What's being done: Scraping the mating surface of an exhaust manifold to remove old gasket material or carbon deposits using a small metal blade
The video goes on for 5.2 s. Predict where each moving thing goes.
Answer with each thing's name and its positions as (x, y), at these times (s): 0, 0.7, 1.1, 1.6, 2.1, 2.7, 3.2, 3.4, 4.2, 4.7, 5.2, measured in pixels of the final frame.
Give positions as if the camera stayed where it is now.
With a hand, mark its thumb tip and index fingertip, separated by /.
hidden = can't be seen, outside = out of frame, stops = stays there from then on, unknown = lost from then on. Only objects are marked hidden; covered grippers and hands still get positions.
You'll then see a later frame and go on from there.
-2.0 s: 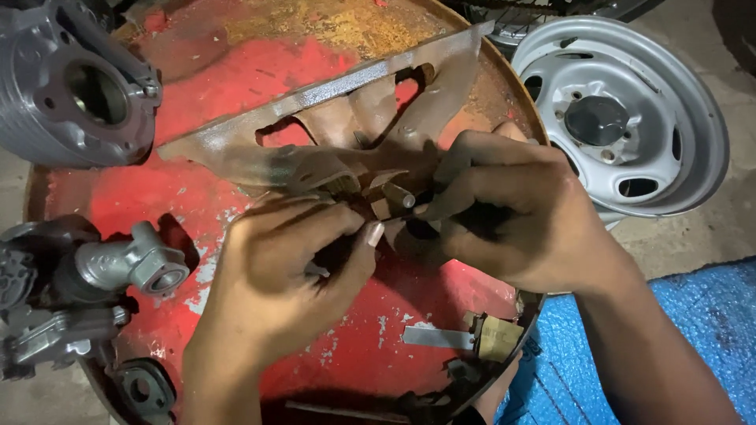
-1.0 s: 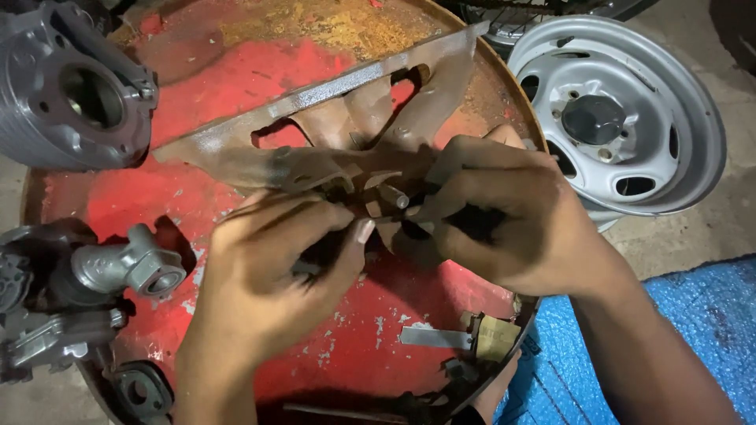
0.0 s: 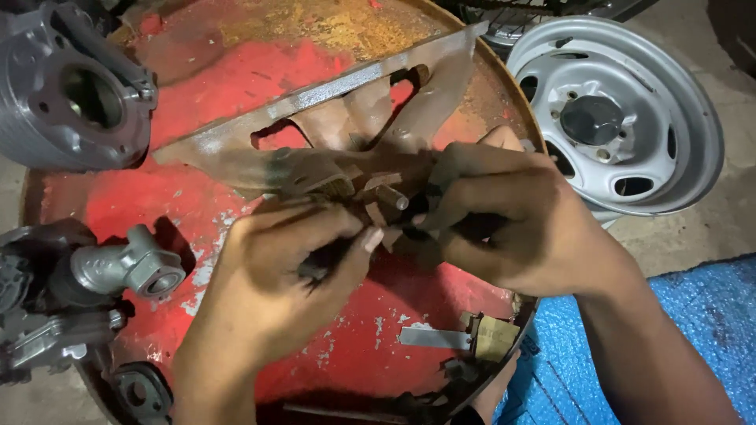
small thin metal blade: (400, 226) (398, 232) (400, 237) hidden hidden hidden hidden (391, 228) (386, 226) (374, 233) (372, 234)
left hand: (366, 242)/(378, 231) (373, 238)/(367, 254) (395, 244)/(381, 255) (321, 205)/(313, 192) (339, 191)/(332, 151) (351, 229)/(330, 238) (391, 246)/(364, 246) (380, 246)/(365, 231) (357, 216)/(348, 236) (374, 247)/(346, 248) (375, 254)/(342, 231)
right hand: (429, 228)/(430, 238) (434, 230)/(420, 228) (413, 242)/(415, 222) (446, 193)/(437, 185) (448, 203)/(428, 194) (446, 223)/(426, 233) (422, 247)/(436, 247) (416, 238)/(425, 220) (415, 238)/(417, 212) (411, 240)/(414, 228) (405, 241)/(410, 224)

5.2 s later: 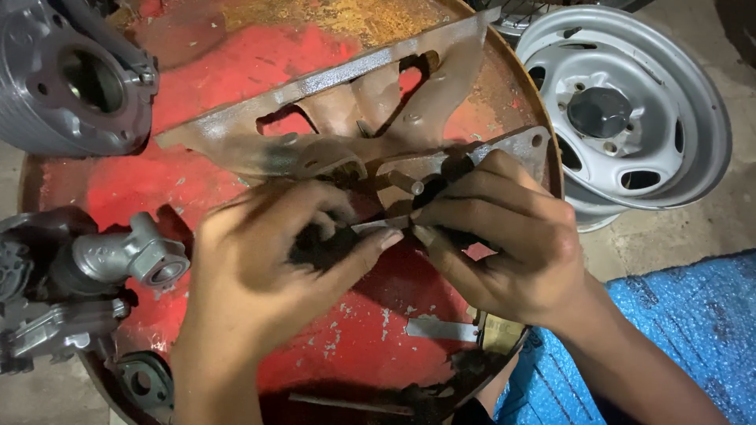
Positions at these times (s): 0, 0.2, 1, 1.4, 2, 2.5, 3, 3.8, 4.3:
small thin metal blade: (382, 223) (381, 221) (378, 220) (373, 202) (377, 219) (376, 220) (377, 220) (376, 213) (375, 210)
left hand: (385, 243)/(350, 219) (381, 235)/(319, 214) (381, 230)/(334, 144) (378, 214)/(334, 146) (363, 224)/(358, 201) (357, 235)/(349, 198) (363, 233)/(355, 208) (371, 222)/(357, 205) (369, 220)/(352, 202)
right hand: (416, 230)/(422, 213) (415, 224)/(421, 212) (414, 223)/(418, 220) (408, 215)/(416, 209) (416, 234)/(413, 228) (408, 241)/(418, 219) (415, 232)/(416, 227) (412, 229)/(415, 222) (408, 228)/(412, 218)

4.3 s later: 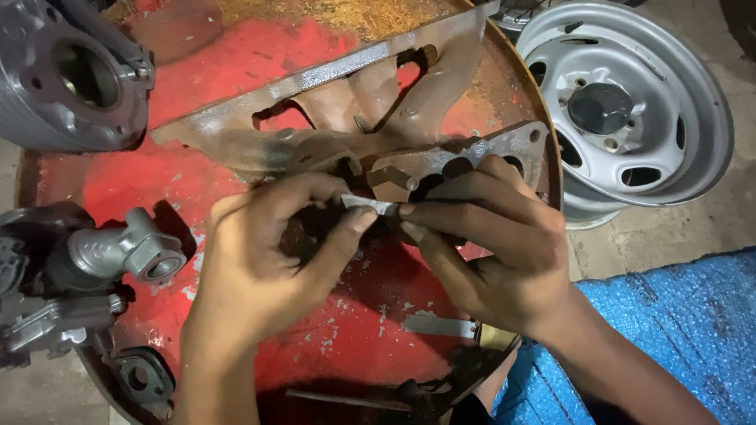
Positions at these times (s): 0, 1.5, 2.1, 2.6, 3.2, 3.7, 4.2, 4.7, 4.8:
small thin metal blade: (371, 205) (369, 195) (367, 193) (372, 195) (370, 194) (379, 197) (372, 190) (377, 198) (381, 205)
left hand: (365, 215)/(348, 197) (364, 204)/(344, 187) (364, 205)/(344, 188) (368, 205)/(346, 192) (362, 206)/(344, 185) (377, 204)/(360, 195) (370, 201)/(347, 189) (374, 210)/(357, 202) (380, 215)/(368, 207)
right hand: (404, 224)/(407, 214) (405, 206)/(413, 194) (408, 205)/(415, 194) (412, 205)/(413, 191) (411, 203)/(415, 190) (421, 200)/(421, 191) (417, 197)/(417, 183) (420, 202)/(420, 188) (424, 202)/(423, 192)

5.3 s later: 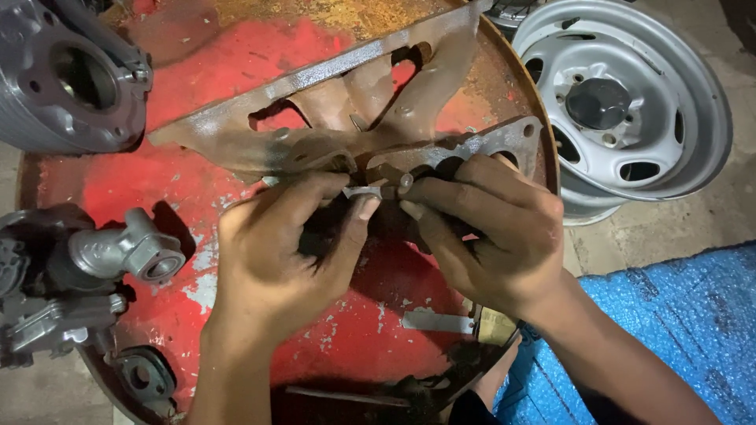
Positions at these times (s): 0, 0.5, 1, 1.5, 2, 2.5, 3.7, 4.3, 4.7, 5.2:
small thin metal blade: (369, 191) (360, 185) (377, 196) (390, 212) (395, 194) (395, 183) (396, 186) (398, 197) (403, 187) (406, 186)
left hand: (367, 201)/(350, 191) (358, 197)/(337, 179) (364, 211)/(353, 203) (351, 203)/(349, 215) (366, 195)/(350, 191) (366, 176)/(356, 185) (360, 176)/(352, 195) (361, 187)/(361, 202) (369, 187)/(363, 191) (373, 185)/(373, 181)
right hand: (410, 199)/(411, 189) (413, 194)/(407, 185) (421, 207)/(421, 200) (417, 216)/(423, 209) (422, 193)/(431, 185) (431, 178)/(440, 184) (432, 188)/(444, 185) (423, 197)/(445, 207) (435, 185)/(451, 183) (439, 185)/(452, 186)

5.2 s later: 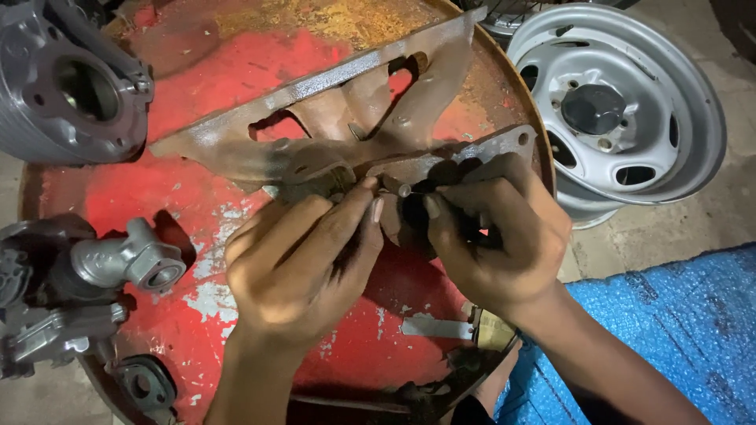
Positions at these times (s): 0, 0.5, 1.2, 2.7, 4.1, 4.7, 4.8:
small thin metal blade: (404, 195) (402, 199) (402, 205) (423, 159) (413, 196) (409, 210) (409, 211)
left hand: (371, 195)/(371, 191) (368, 196)/(371, 203) (368, 198)/(377, 203) (325, 210)/(300, 179) (341, 181)/(332, 150) stops
right hand: (437, 194)/(449, 195) (435, 201)/(450, 205) (432, 205)/(453, 215) (442, 181)/(428, 163) (453, 189)/(415, 190) (445, 194)/(413, 202) (451, 193)/(413, 203)

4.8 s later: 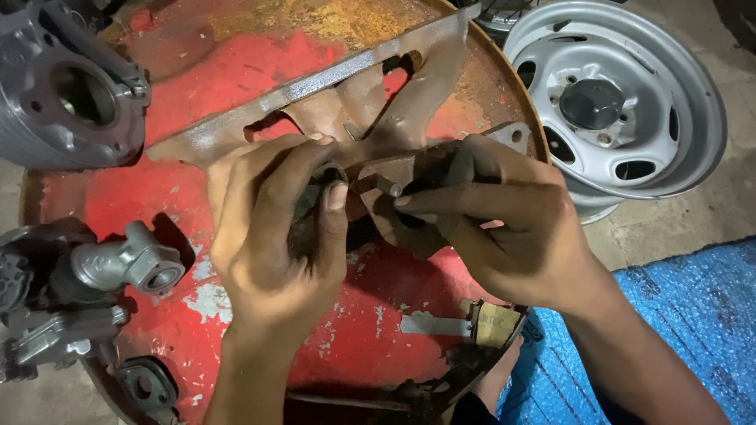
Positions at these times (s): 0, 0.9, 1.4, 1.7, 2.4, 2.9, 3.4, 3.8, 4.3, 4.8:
small thin metal blade: (400, 210) (399, 215) (398, 226) (399, 212) (400, 217) (401, 243) (405, 250) (404, 236) (413, 251) (417, 267)
right hand: (442, 191)/(404, 202) (431, 202)/(405, 199) (438, 203)/(404, 209) (436, 201)/(406, 203) (445, 200)/(405, 209) (433, 216)/(404, 232) (441, 218)/(408, 244) (450, 206)/(412, 223) (451, 231)/(414, 247) (441, 244)/(412, 268)

